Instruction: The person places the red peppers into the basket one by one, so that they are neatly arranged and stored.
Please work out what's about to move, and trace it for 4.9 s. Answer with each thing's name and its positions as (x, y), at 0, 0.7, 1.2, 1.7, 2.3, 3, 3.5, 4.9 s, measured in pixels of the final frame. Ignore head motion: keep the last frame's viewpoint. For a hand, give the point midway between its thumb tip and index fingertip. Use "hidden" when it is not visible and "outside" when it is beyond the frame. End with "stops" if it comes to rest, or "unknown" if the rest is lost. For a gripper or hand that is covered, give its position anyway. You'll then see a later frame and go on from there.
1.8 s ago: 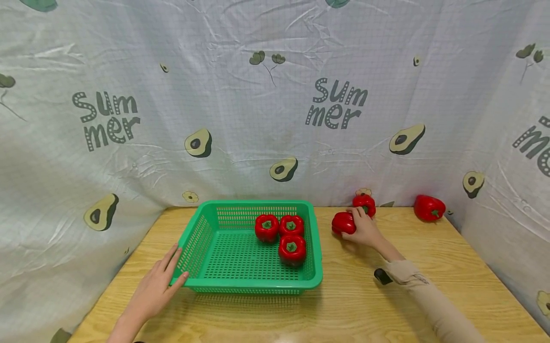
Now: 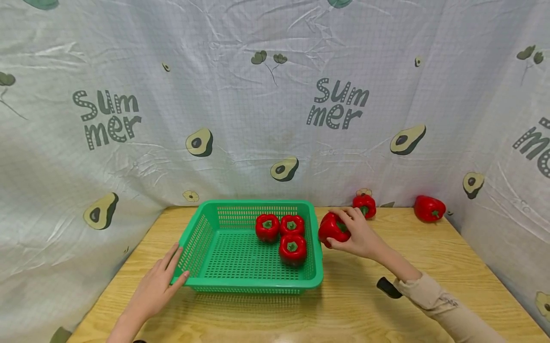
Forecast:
red bell pepper: (334, 230) (297, 227) (265, 229) (259, 231) (264, 242) (265, 248) stops
right hand: (324, 226) (285, 223) (251, 223) (244, 228) (251, 239) (251, 249) (252, 247) (318, 216)

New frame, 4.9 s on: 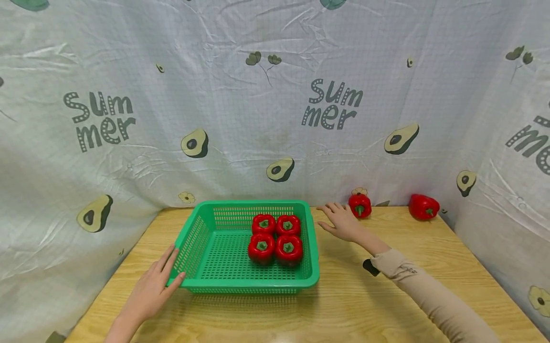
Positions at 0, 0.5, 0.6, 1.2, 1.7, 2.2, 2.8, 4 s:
red bell pepper: (359, 206) (359, 206) (359, 204) (359, 205) (359, 207) (358, 212) (353, 212) (322, 213)
right hand: (314, 216) (342, 206) (346, 203) (345, 205) (345, 208) (345, 215) (338, 214) (308, 214)

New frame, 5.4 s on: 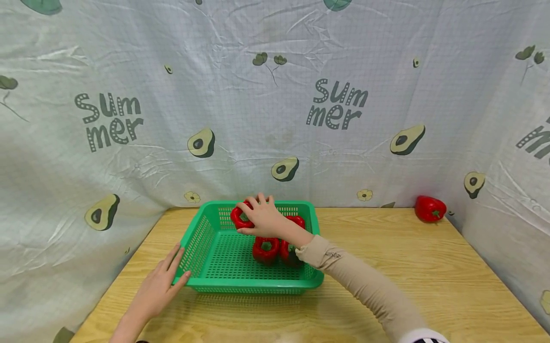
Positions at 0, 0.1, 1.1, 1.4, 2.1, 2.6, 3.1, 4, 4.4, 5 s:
red bell pepper: (245, 216) (244, 217) (243, 225) stops
right hand: (233, 218) (233, 219) (233, 226) (233, 230) (247, 223) (288, 214) (343, 208) (422, 208) (418, 205) (417, 211)

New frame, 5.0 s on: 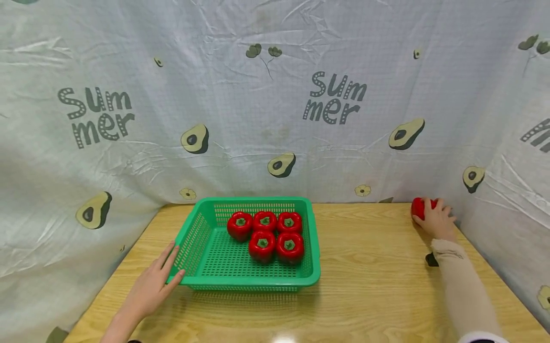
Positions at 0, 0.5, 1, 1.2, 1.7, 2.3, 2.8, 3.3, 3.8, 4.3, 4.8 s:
red bell pepper: (425, 209) (406, 211) (381, 214) (369, 217) (344, 215) (316, 219) (275, 223) (240, 230) (232, 238) (234, 243) (234, 244)
right hand: (415, 208) (398, 210) (375, 215) (364, 218) (339, 218) (309, 220) (264, 224) (229, 229) (221, 238) (221, 245) (223, 249)

